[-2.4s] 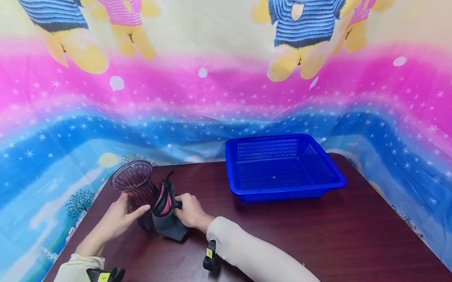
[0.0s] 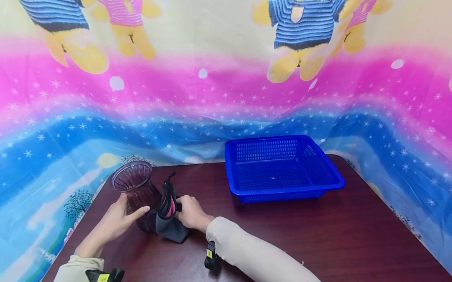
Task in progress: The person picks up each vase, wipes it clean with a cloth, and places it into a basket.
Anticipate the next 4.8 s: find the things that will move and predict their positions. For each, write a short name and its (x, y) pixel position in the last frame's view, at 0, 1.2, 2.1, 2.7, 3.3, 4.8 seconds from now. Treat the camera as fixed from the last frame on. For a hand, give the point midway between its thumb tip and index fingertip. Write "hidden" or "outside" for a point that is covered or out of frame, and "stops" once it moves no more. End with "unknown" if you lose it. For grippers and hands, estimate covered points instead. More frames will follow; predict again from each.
gray and pink cloth: (169, 216) (172, 218) (174, 217) (179, 217) (185, 218) (208, 226)
right hand: (173, 209) (176, 211) (181, 209) (185, 208) (191, 210) (213, 217)

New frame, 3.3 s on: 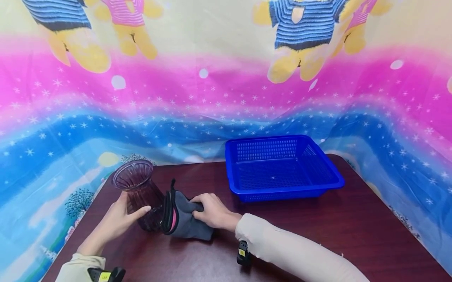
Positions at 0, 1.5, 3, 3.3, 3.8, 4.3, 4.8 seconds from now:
gray and pink cloth: (186, 217) (208, 225) (232, 231) (237, 232) (247, 233) (257, 234) (258, 235)
right hand: (192, 209) (214, 216) (238, 220) (244, 220) (254, 222) (264, 223) (259, 223)

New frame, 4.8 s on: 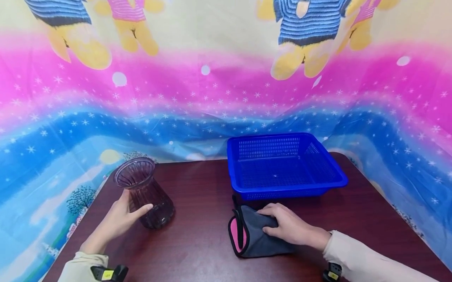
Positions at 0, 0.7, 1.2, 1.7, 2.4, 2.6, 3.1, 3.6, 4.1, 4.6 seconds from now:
left hand: (147, 195) (147, 195) (147, 195) (146, 196) (147, 195) (147, 195) (146, 194) (150, 195) (150, 197) (153, 188)
right hand: (261, 221) (257, 231) (260, 228) (268, 207) (284, 187) stops

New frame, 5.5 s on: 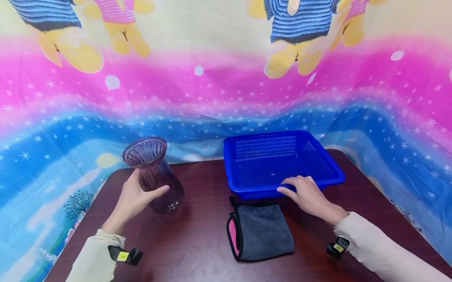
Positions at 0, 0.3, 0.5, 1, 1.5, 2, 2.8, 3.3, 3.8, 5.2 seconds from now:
purple glass vase: (155, 176) (159, 172) (162, 169) (172, 160) (183, 154) (194, 148) (213, 135) (228, 130) (244, 131) (272, 148)
left hand: (159, 177) (164, 172) (168, 167) (178, 158) (188, 152) (199, 146) (217, 133) (231, 129) (247, 132) (272, 150)

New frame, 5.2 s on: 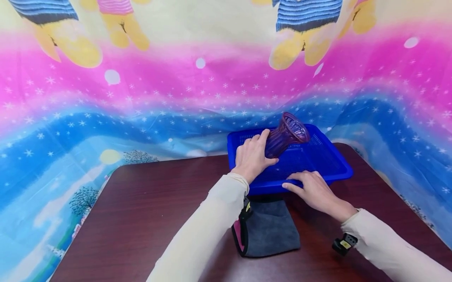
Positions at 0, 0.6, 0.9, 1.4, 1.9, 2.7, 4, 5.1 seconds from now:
purple glass vase: (277, 143) (279, 150) (279, 154) (278, 161) (277, 163) (277, 165) stops
left hand: (277, 145) (281, 152) (281, 157) (281, 163) (281, 165) (282, 167) (280, 169) (278, 167)

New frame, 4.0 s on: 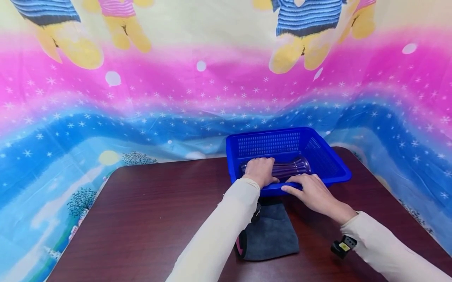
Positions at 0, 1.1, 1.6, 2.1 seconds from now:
left hand: (279, 172) (277, 170) (273, 166) (272, 165)

